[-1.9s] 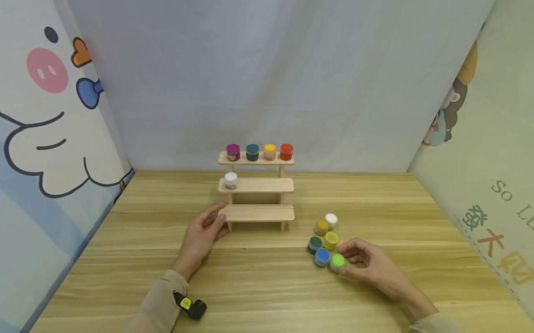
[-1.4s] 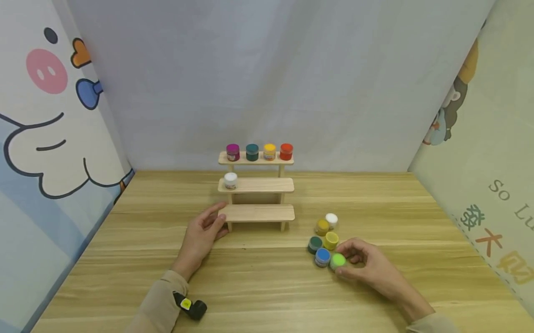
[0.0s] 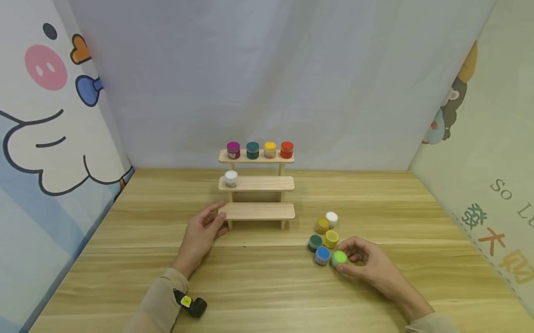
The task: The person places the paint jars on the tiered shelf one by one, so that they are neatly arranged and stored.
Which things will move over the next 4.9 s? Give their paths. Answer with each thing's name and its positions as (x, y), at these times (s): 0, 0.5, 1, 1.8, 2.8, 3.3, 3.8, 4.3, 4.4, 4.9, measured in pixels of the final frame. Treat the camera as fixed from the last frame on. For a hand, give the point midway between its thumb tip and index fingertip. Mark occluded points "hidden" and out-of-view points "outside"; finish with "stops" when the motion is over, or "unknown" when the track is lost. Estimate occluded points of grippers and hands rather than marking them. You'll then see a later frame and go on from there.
light green paint jar: (340, 260) (340, 260) (342, 255) (327, 180) (267, 156) (257, 167) (251, 174) stops

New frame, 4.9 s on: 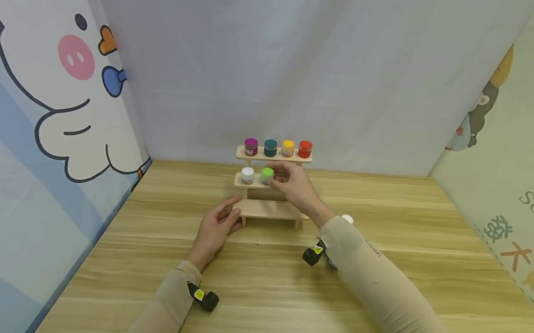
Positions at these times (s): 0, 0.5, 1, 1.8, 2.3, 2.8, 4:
right hand: (264, 173) (265, 174) (265, 174) (264, 174) (267, 174) (278, 168) (351, 150)

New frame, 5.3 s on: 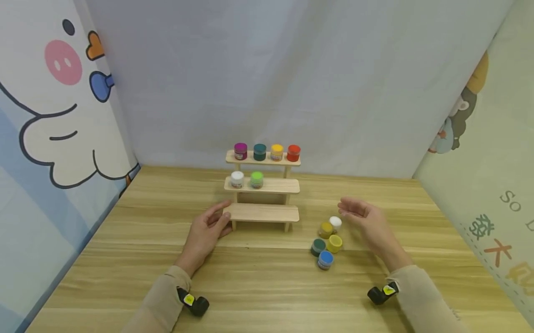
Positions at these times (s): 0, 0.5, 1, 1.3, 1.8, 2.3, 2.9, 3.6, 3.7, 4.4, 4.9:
white paint jar: (335, 224) (335, 224) (335, 224) (335, 224) (336, 224) (337, 224) (339, 221) (348, 185) (346, 180) (323, 163) (309, 161)
right hand: (333, 203) (331, 211) (331, 216) (330, 219) (330, 220) (328, 220) (330, 216) (339, 184) (337, 181) (317, 165) (304, 162)

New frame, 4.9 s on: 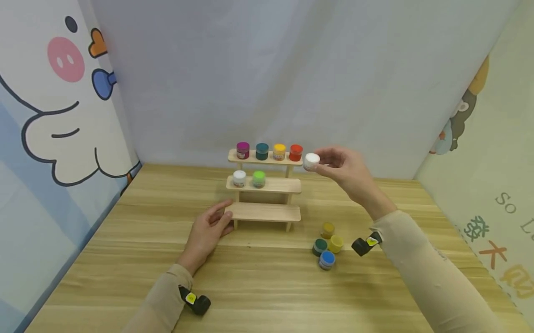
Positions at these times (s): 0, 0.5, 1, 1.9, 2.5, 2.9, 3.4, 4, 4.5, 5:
white paint jar: (311, 162) (294, 166) (284, 171) (277, 179) stops
right hand: (306, 163) (289, 166) (279, 171) (272, 177) (273, 178) (273, 177) (276, 178) (292, 169) (310, 164) (334, 163)

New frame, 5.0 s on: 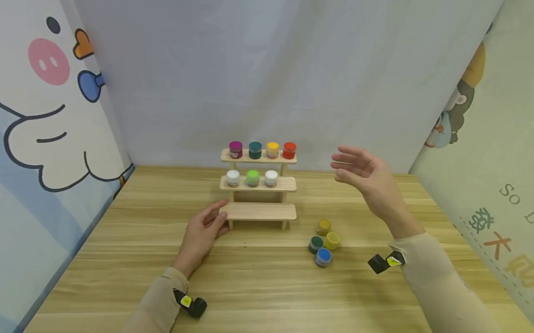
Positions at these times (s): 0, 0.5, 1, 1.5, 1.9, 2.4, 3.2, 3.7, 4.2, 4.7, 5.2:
bright yellow paint jar: (332, 240) (332, 240) (332, 240) (332, 240) (332, 240) (332, 240) (333, 241) (334, 241) (334, 241) (333, 238) (337, 219)
right hand: (328, 161) (345, 165) (347, 174) (343, 187) (338, 202) (332, 218) (327, 233) (326, 236) (326, 235) (326, 233) (330, 215)

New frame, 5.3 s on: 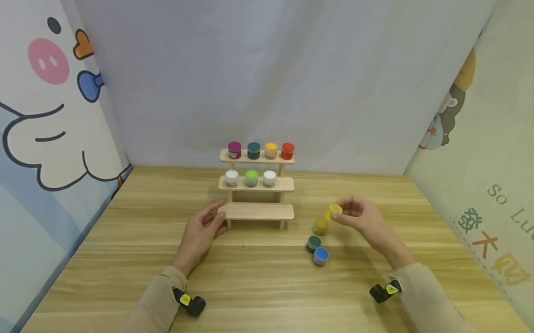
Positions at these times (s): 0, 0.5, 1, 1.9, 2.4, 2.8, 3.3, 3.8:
bright yellow paint jar: (334, 213) (322, 185) (305, 175) (290, 178) stops
right hand: (326, 209) (315, 183) (300, 173) (284, 175) stops

